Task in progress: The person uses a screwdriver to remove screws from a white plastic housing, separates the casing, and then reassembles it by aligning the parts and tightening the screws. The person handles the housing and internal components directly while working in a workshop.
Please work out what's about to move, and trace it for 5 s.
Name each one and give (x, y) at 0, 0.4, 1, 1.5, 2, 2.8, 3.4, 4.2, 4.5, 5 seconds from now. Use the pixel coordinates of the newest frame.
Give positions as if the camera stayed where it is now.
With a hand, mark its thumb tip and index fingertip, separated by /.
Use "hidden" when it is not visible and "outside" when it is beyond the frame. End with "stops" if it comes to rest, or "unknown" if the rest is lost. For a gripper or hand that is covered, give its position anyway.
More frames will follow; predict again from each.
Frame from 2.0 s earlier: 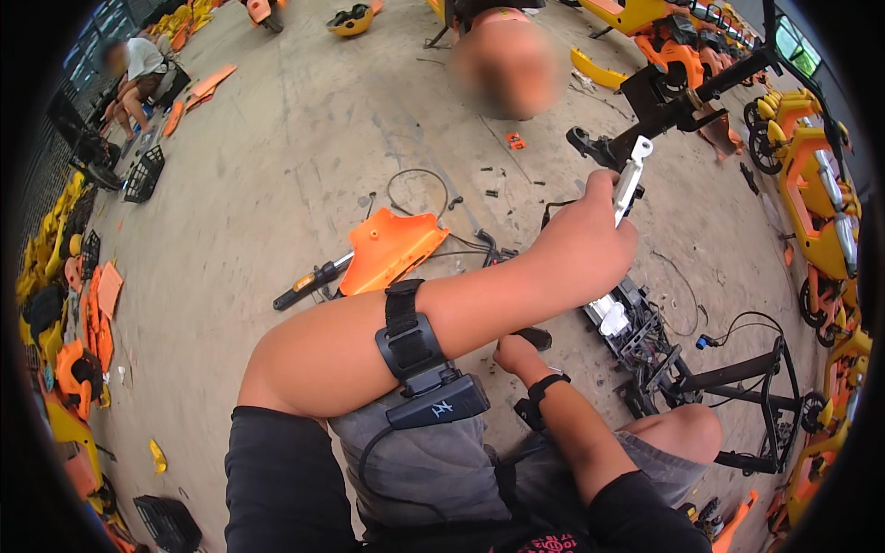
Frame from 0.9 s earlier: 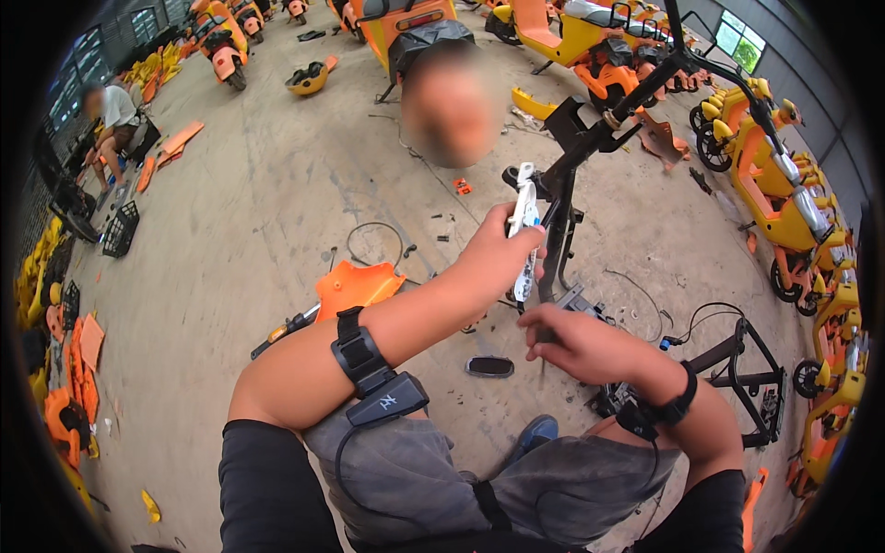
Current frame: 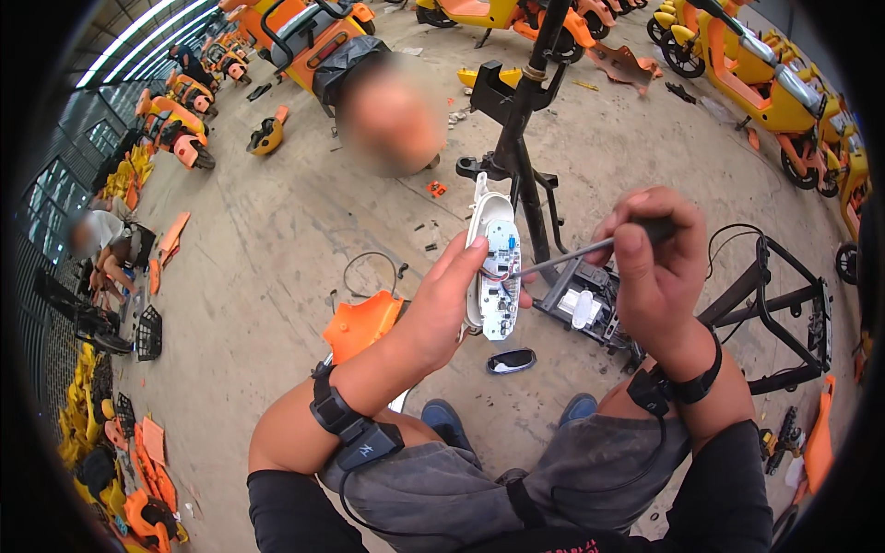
white plastic housing with circuit board: (494, 265) (508, 265) (503, 267) (491, 267) (487, 269) (483, 272) (484, 269) (471, 268) (480, 274) (483, 274)
black-handled screwdriver: (595, 247) (615, 230) (606, 243) (580, 237) (573, 249) (581, 246) (585, 254) (568, 244) stops
left hand: (480, 234)/(507, 241) (491, 234)/(523, 242) (486, 234)/(518, 242) (478, 238)/(504, 243) (475, 240)/(500, 246) (472, 244)/(497, 248) (471, 240)/(498, 244) (464, 240)/(485, 246) (475, 244)/(495, 249) (475, 245)/(495, 254)
right hand: (617, 237)/(632, 202) (644, 211)/(655, 180) (623, 232)/(636, 203) (617, 218)/(608, 193) (595, 243)/(600, 182) (610, 228)/(605, 196) (607, 228)/(613, 189) (608, 213)/(599, 189) (613, 217)/(590, 178) (606, 223)/(593, 182)

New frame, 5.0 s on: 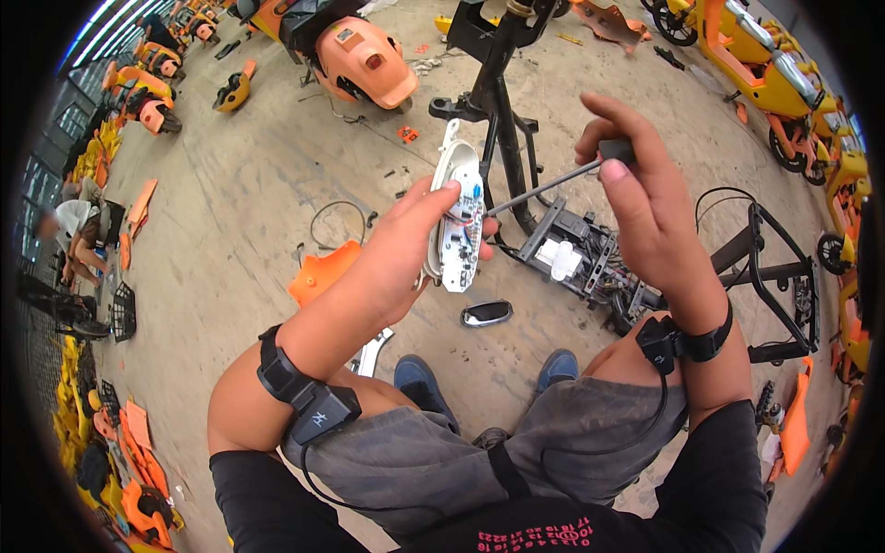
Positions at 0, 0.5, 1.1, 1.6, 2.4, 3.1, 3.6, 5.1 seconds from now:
white plastic housing with circuit board: (458, 214) (464, 210) (466, 209) (470, 212) (472, 211) (464, 209) (467, 213) (539, 273)
black-handled screwdriver: (567, 177) (560, 188) (558, 188) (566, 195) (564, 192) (587, 179) (575, 185) (605, 210)
left hand: (448, 181)/(472, 193) (458, 184)/(474, 186) (465, 184)/(475, 187) (471, 184)/(482, 190) (472, 183)/(483, 190) (459, 182)/(475, 184) (462, 183)/(479, 184) (562, 287)/(564, 281)
right hand: (607, 155)/(591, 109) (605, 174)/(590, 117) (598, 169)/(584, 136) (606, 169)/(589, 140) (608, 179)/(598, 125) (627, 170)/(629, 122) (606, 158)/(594, 124) (667, 142)/(658, 110)

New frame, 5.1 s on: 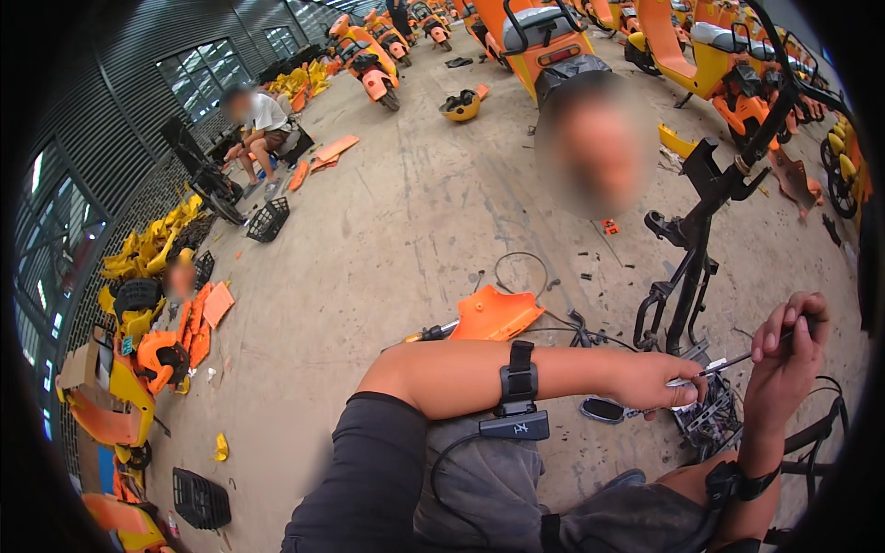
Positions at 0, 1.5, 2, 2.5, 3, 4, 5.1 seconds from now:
white plastic housing with circuit board: (684, 386) (650, 382) (636, 392) (654, 272) (609, 248) (623, 278) (648, 296)
black-handled screwdriver: (750, 354) (715, 356) (696, 369) (738, 324) hidden hidden (737, 347)
left hand: (695, 402)/(696, 400) (690, 340)/(684, 366) (686, 357)/(674, 385) (665, 304)/(670, 270) (624, 263)/(614, 222) (634, 280)/(632, 243) (659, 299)/(638, 252)
right hand: (800, 319)/(803, 295) (692, 356)/(694, 347) (680, 370)/(687, 359) (719, 329)/(723, 327) (612, 389)/(609, 394) (587, 428)/(587, 433) (744, 317)/(750, 297)

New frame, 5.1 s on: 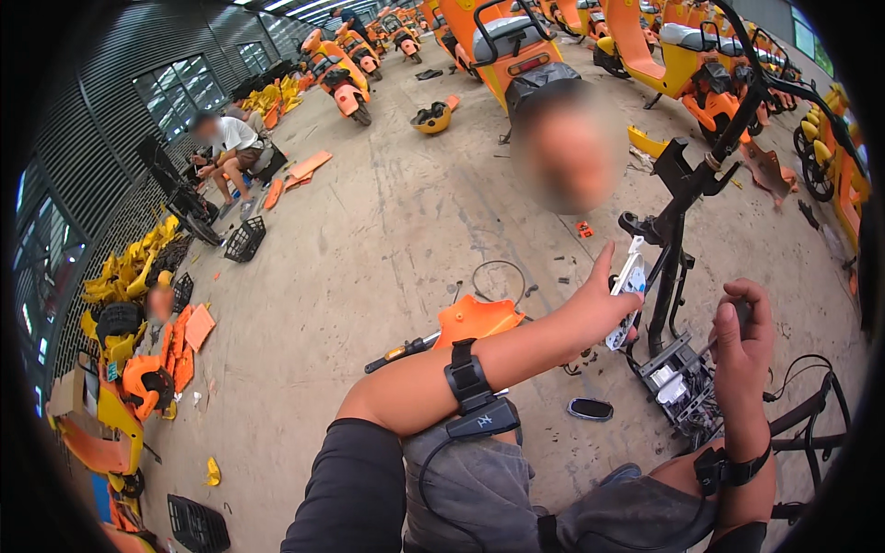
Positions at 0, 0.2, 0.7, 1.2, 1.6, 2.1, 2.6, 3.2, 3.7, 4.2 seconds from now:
white plastic housing with circuit board: (628, 294) (629, 299) (637, 301) (640, 310) (639, 312) (636, 311) (646, 312) (637, 314) stops
black-handled screwdriver: (719, 336) (719, 316) (727, 303) (714, 313) (706, 314) (690, 321) (697, 324) (705, 304) stops
left hand: (639, 297)/(615, 253) (641, 285)/(639, 274) (640, 271)/(653, 280) (645, 282)/(653, 282) (644, 283)/(655, 288) (643, 285)/(644, 282) (653, 285)/(655, 279) (642, 285)/(650, 292) stops
right hand: (724, 307)/(729, 288) (753, 292)/(750, 268) (746, 306)/(759, 265) (723, 318)/(739, 273) (712, 317)/(729, 278) (725, 306)/(724, 287) (730, 330)/(743, 285) (728, 314)/(722, 266) (714, 324)/(735, 255) (731, 306)/(735, 265)

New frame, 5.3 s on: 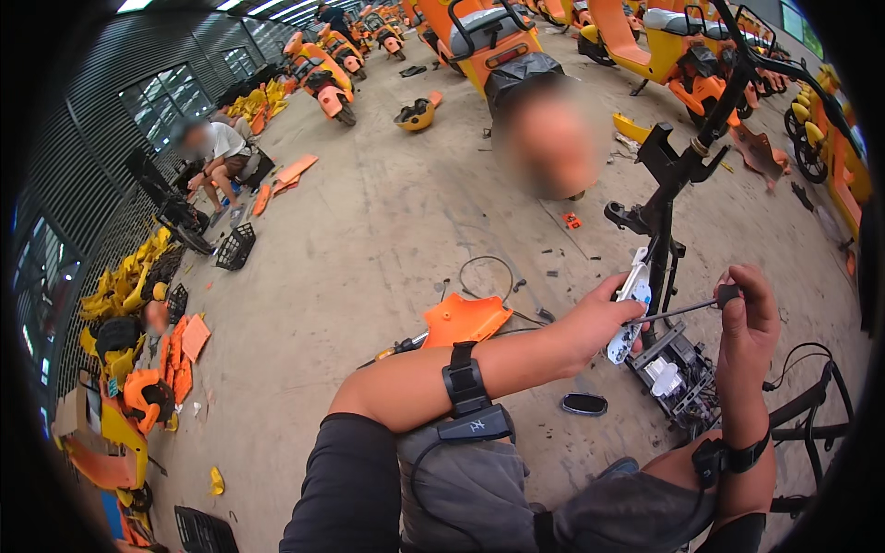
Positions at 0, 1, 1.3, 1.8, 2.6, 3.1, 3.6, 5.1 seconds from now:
white plastic housing with circuit board: (631, 310) (622, 312) (622, 312) (620, 311) (618, 307) (632, 324) (640, 337) (638, 353)
black-handled screwdriver: (689, 308) (684, 306) (686, 298) (684, 299) (697, 299) (724, 287) (720, 293) (689, 353)
left hand: (642, 305)/(639, 279) (635, 306)/(633, 281) (636, 305)/(633, 281) (634, 305)/(631, 280) (633, 304)/(623, 272) (643, 337)/(659, 300) (655, 323)/(650, 326) (664, 341)/(656, 345)
right hand: (730, 303)/(727, 269) (721, 296)/(722, 253) (724, 293)/(724, 249) (721, 291)/(721, 246) (746, 286)/(744, 248) (782, 274)/(780, 242) (773, 276)/(771, 242) (659, 347)/(661, 336)

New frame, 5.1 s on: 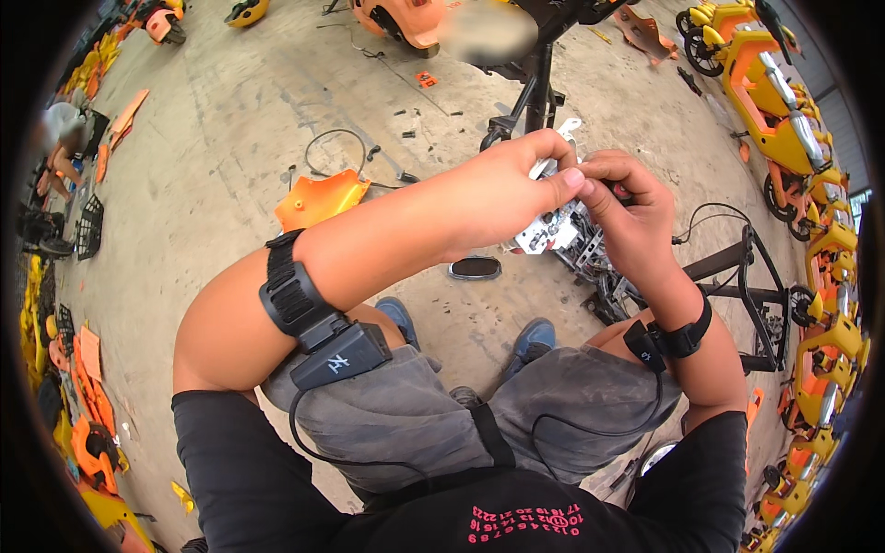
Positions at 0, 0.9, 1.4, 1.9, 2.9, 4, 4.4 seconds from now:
white plastic housing with circuit board: (550, 194) (493, 82) (458, 89) (482, 108) (521, 124) (533, 127) (530, 125)
black-handled screwdriver: (618, 192) hidden hidden hidden (606, 212) (605, 204) (605, 194)
left hand: (585, 176)/(571, 184) (517, 87)/(499, 46) (478, 91)/(467, 60) (504, 101)/(487, 61) (559, 150)/(516, 71) (568, 172)/(535, 112) (564, 144)/(537, 103)
right hand: (577, 185)/(577, 173) (473, 258)/(471, 257) (457, 290)/(455, 288) (462, 230)/(461, 235) (556, 138)/(535, 135) (575, 131)/(550, 128) (605, 116)/(567, 125)

